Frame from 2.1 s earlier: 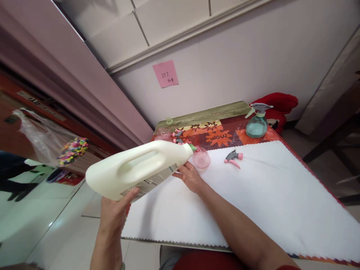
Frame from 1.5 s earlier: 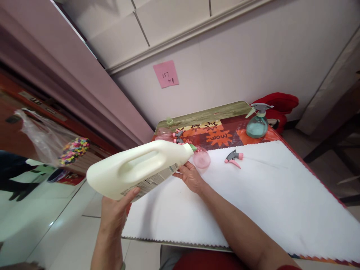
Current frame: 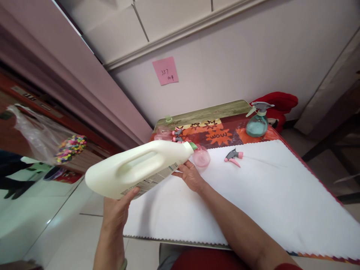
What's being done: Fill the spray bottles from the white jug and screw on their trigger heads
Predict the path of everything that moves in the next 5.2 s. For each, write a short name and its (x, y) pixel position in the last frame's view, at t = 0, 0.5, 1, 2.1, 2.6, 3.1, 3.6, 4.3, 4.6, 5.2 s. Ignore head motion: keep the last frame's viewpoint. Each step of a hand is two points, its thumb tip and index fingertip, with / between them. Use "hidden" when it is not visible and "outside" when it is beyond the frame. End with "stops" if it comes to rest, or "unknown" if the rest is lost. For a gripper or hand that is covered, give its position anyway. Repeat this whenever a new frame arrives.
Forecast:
white detergent jug: (138, 169) (156, 170) (156, 174) (134, 174) stops
pink spray bottle body: (201, 157) (201, 157) (201, 157) (201, 157) (201, 158) (193, 163) (188, 174) (188, 174) (191, 176) (189, 177)
pink and grey trigger head: (233, 156) (233, 156) (233, 156) (233, 156) (234, 155) (244, 140) (227, 115) (196, 144) (193, 151) (196, 149)
left hand: (138, 186)/(127, 171) (154, 190)/(148, 179) (135, 182)/(129, 173) (152, 197)/(126, 193) (211, 168)/(190, 154) (199, 167)/(188, 159) (180, 173)/(190, 167) (178, 172)/(192, 165) (177, 173)/(199, 171) (177, 173)/(199, 175)
right hand: (178, 165)/(177, 159) (172, 176)/(176, 157) (168, 182)/(170, 164) (188, 162)/(186, 162) (235, 158)/(238, 156) (238, 142)/(236, 144) (208, 119)/(210, 115) (184, 150)/(189, 143) (185, 157)/(187, 153) (187, 155)/(188, 153)

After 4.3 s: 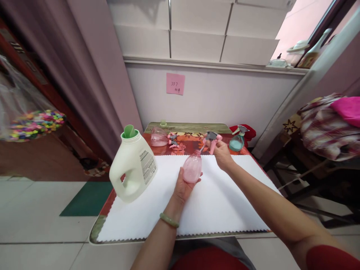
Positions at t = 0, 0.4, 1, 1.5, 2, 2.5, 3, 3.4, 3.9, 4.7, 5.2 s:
pink spray bottle body: (192, 168) (195, 169) (195, 169) (195, 170) (195, 169) (195, 170) (197, 171) (201, 170) (206, 171) (212, 177) (215, 179)
pink and grey trigger head: (212, 139) (206, 146) (208, 144) (208, 147) (208, 148) (210, 148) (212, 150) (212, 152) (216, 155) (229, 153) (231, 152)
left hand: (182, 166)/(192, 163) (181, 167)/(199, 168) (181, 167)/(200, 170) (181, 167)/(202, 173) (182, 167)/(199, 169) (184, 166)/(201, 174) (183, 167)/(203, 176) (187, 167)/(203, 173) (202, 174)/(195, 171) (199, 177)/(199, 176) (210, 187)/(194, 175)
right hand: (205, 141)/(205, 139) (201, 148)/(198, 147) (202, 147)/(199, 148) (201, 150)/(198, 151) (203, 149)/(200, 153) (205, 148)/(199, 154) (206, 150)/(201, 156) (207, 153)/(203, 156) (212, 154)/(208, 159) (222, 154)/(216, 158) (223, 152)/(216, 158)

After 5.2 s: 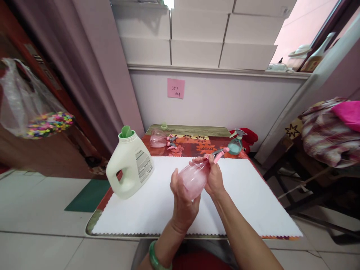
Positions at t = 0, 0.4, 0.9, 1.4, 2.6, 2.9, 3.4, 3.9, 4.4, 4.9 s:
pink spray bottle body: (195, 178) (193, 179) (196, 177) (196, 181) (193, 183) (195, 183) (196, 184) (198, 186) (200, 184) (200, 181)
pink and grey trigger head: (218, 154) (219, 156) (223, 154) (221, 153) (222, 156) (220, 154) (223, 157) (225, 159) (222, 154) (233, 158)
left hand: (198, 189)/(179, 175) (179, 188)/(170, 172) (196, 184)/(187, 173) (202, 196)/(194, 188) (201, 193)/(180, 172) (186, 182)/(193, 176) (195, 188)/(192, 175) (185, 180)/(201, 178) (196, 186)/(196, 178) (211, 207)/(181, 171)
right hand: (210, 154)/(205, 160) (212, 156)/(205, 160) (216, 154)/(209, 158) (213, 155)/(207, 161) (216, 158)/(205, 156) (211, 157)/(204, 155) (207, 159)/(206, 158) (217, 163)/(207, 151) (219, 157)/(210, 161) (222, 155)/(215, 161)

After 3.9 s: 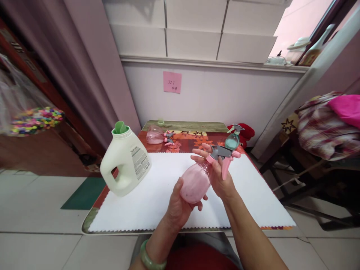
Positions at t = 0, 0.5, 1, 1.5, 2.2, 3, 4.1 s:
pink spray bottle body: (196, 182) (198, 180) (197, 177) (195, 178) (217, 161) (241, 150) (241, 150)
pink and grey trigger head: (223, 154) (220, 149) (231, 153) (217, 156) (228, 142) (247, 135) (247, 135)
left hand: (182, 176)/(198, 174) (193, 182)/(194, 174) (209, 202)/(178, 168) (197, 179)/(190, 174) (197, 179)/(190, 174) (184, 175)/(182, 174) unknown
right hand: (215, 159)/(204, 146) (217, 152)/(208, 157) (219, 150)/(213, 156) (207, 155)/(201, 160) (216, 160)/(222, 155) (240, 151)/(246, 150) (208, 153)/(206, 156)

